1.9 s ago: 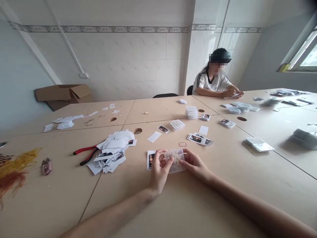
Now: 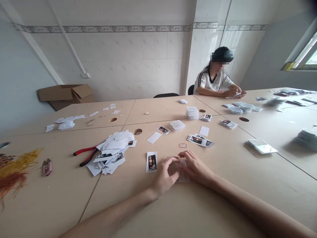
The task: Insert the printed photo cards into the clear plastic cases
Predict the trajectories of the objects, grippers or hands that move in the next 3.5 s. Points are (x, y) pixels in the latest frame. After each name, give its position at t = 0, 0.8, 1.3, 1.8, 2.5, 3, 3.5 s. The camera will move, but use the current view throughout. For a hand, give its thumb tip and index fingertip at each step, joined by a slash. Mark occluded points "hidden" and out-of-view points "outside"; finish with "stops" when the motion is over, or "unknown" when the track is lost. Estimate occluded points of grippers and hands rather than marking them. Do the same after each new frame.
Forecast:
printed photo card: (208, 144) (209, 142) (211, 131) (184, 153) (181, 157) (185, 159) (186, 159)
left hand: (179, 171)/(182, 163) (178, 171)/(182, 166) (177, 169)/(180, 165) (183, 185)/(195, 175) (182, 182)/(190, 161) (183, 184)/(190, 162) (184, 185)/(190, 161)
right hand: (182, 164)/(179, 157) (212, 141)/(209, 133) (215, 134)/(218, 131) (193, 150)/(193, 146) (191, 159)/(188, 152) (191, 161)/(188, 154) (192, 161)/(188, 154)

